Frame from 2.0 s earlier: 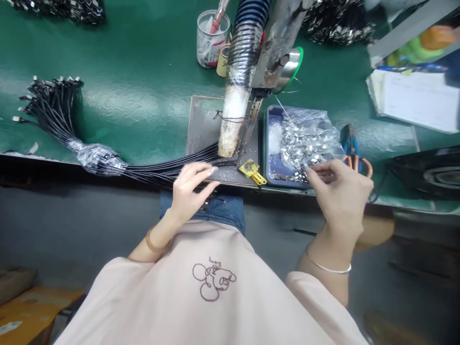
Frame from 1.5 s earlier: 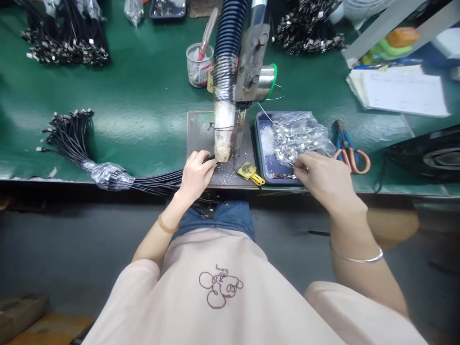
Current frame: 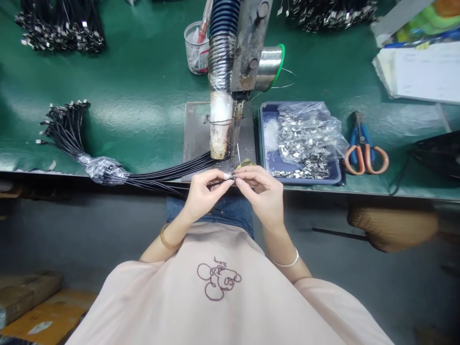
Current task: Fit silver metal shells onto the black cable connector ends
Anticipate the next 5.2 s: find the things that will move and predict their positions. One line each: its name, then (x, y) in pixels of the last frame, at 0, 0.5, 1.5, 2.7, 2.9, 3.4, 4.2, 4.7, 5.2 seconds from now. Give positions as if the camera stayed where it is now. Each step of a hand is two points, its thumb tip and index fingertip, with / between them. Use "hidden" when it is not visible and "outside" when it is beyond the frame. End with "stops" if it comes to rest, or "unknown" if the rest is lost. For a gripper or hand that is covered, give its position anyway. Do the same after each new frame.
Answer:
left hand: (238, 181)/(231, 184) (235, 185)/(233, 195) (237, 175)/(233, 178) (233, 172)/(228, 174) (232, 172)/(230, 174) stops
right hand: (236, 178)/(232, 180) (238, 184)/(238, 189) (240, 180)/(238, 184) (238, 175)/(238, 180) (237, 174)/(237, 179) (238, 176)/(238, 181) stops

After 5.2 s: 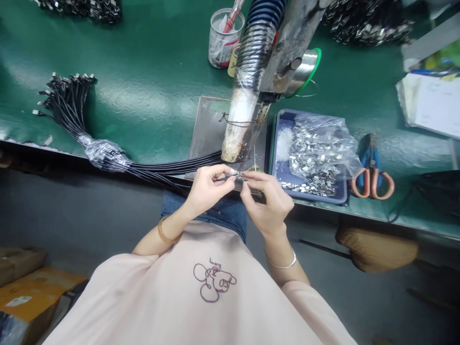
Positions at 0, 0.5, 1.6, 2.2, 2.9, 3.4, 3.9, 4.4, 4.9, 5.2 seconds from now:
thin solder wire strand: (255, 158) (257, 155) (254, 156) (250, 165) hidden hidden (263, 164) hidden hidden hidden
small silver metal shell: (240, 174) (240, 175) (241, 172) (241, 177) (235, 184) (236, 184) (236, 178) (240, 172) (240, 174) (242, 179)
left hand: (236, 179)/(235, 179) (238, 180)/(235, 180) (237, 178)/(234, 177) (236, 183)/(236, 182) (236, 191)/(238, 188) (233, 192)/(239, 186) (238, 183)/(236, 182) (235, 177)/(240, 177) (234, 178)/(238, 179) (239, 184)/(238, 185)
right hand: (243, 182)/(242, 188) (243, 183)/(243, 189) (242, 179)/(242, 184) (247, 179)/(245, 183) (235, 188)/(238, 191) (238, 189)/(237, 190) (265, 184)/(268, 181) (244, 179)/(243, 183) (244, 181)/(244, 186) (256, 185)/(257, 187)

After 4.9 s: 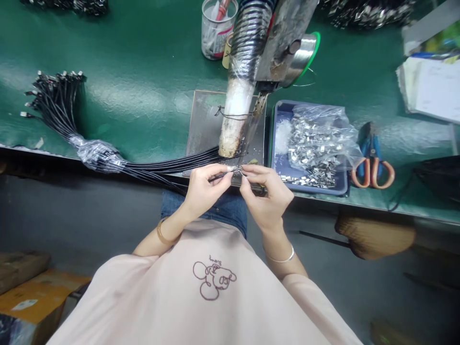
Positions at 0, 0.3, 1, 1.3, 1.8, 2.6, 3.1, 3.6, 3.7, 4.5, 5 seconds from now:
thin solder wire strand: hidden hidden (276, 133) (259, 152) (260, 155) (259, 158) (262, 152) (257, 148) (257, 147) (259, 154) (293, 108)
small silver metal shell: (238, 170) (240, 175) (238, 181) (235, 176) hidden hidden hidden hidden hidden hidden hidden
small silver metal shell: hidden hidden (291, 160) (246, 174) (243, 178) (238, 181) (238, 172) (239, 168) (239, 168) (241, 186) hidden
left hand: (232, 174)/(236, 175) (238, 180)/(236, 180) (242, 185)/(236, 188) (235, 181)/(229, 188) (234, 183)/(228, 192) (241, 182)/(233, 190) (235, 173)/(234, 179) (234, 169)/(235, 175) (233, 169)/(234, 176) (235, 187)/(232, 193) (222, 174)/(223, 176)
right hand: (242, 177)/(242, 182) (255, 180)/(255, 182) (286, 163)/(290, 168) (250, 179)/(248, 179) (245, 177)/(240, 185) (244, 181)/(241, 183) (243, 179)/(239, 184) (243, 174)/(240, 178) (243, 174)/(241, 180) (257, 184)/(257, 187) (306, 168)/(310, 172)

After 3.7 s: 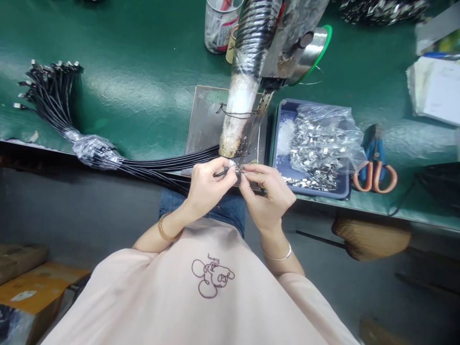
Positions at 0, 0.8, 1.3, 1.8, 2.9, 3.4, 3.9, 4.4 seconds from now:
thin solder wire strand: (259, 148) (260, 155) (298, 107) (298, 109) (260, 148) (252, 155) (254, 159) (260, 154)
small silver metal shell: (239, 168) (240, 187) hidden hidden hidden hidden hidden hidden
small silver metal shell: hidden hidden hidden hidden (254, 174) (240, 179) (240, 180) (239, 173)
left hand: (233, 169)/(234, 176) (234, 187)/(231, 194) (222, 173)/(223, 176) (233, 194)/(234, 195) (240, 182)/(232, 183) (239, 183)/(237, 188) (242, 181)/(236, 184) (244, 177)/(237, 179)
right hand: (243, 175)/(241, 181) (257, 186)/(257, 188) (307, 169)/(311, 174) (310, 169)/(315, 174) (253, 179)/(249, 182) (240, 181)/(238, 185) (246, 186)/(243, 187) (243, 179)/(241, 184)

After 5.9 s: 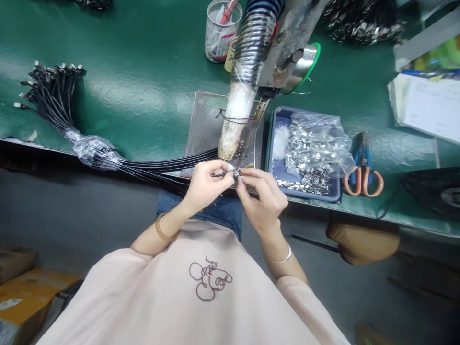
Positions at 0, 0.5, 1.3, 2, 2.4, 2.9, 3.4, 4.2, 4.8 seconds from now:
thin solder wire strand: (254, 155) (255, 155) (246, 162) (256, 156) (253, 154) (245, 162) (251, 162) (260, 161) (253, 155)
small silver metal shell: (236, 172) (237, 173) (237, 178) (236, 172) (237, 169) (237, 175) (242, 193) hidden hidden
left hand: (235, 176)/(232, 177) (235, 175)/(234, 176) (241, 180)/(231, 187) (242, 178)/(234, 179) (241, 173)/(233, 175) (241, 178)/(232, 183) (236, 198)/(238, 202) (237, 182)/(228, 184) (234, 185)/(229, 189)
right hand: (240, 178)/(237, 183) (240, 178)/(239, 184) (241, 179)/(240, 184) (240, 179)/(237, 183) (239, 175)/(238, 179) (241, 180)/(237, 184) (286, 176)/(284, 181) (252, 181)/(250, 183) (244, 176)/(239, 185)

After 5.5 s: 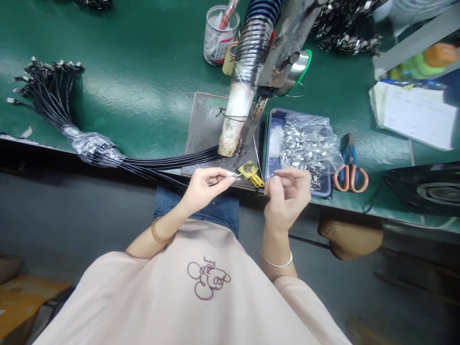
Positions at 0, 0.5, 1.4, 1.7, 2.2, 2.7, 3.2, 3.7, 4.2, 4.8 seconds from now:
thin solder wire strand: (257, 153) (257, 151) (254, 151) (300, 143) (285, 125) (297, 128) (282, 149) (253, 147) stops
black cable with connector: hidden hidden hidden hidden (150, 162) (148, 162) (153, 162) (156, 173) stops
small silver metal shell: (237, 175) (236, 170) (238, 185) (224, 216) hidden hidden hidden hidden hidden hidden
small silver metal shell: hidden hidden hidden hidden hidden hidden (300, 165) (241, 175) (234, 176) (233, 174)
left hand: (240, 181)/(233, 180) (241, 172)/(233, 175) (233, 188)/(229, 190) (221, 216)/(217, 220) (208, 158)/(209, 161) (201, 154)/(203, 162) (208, 161)/(210, 166) (234, 181)/(225, 183) (233, 181)/(226, 183) (235, 176)/(226, 181)
right hand: (268, 175)/(266, 176) (239, 175)/(237, 180) (249, 185)/(247, 190) (313, 178)/(313, 181) (297, 166)/(288, 170) (303, 165)/(301, 171) (300, 167)/(292, 175) (244, 177)/(240, 181) (235, 178)/(231, 180) (236, 177)/(234, 179)

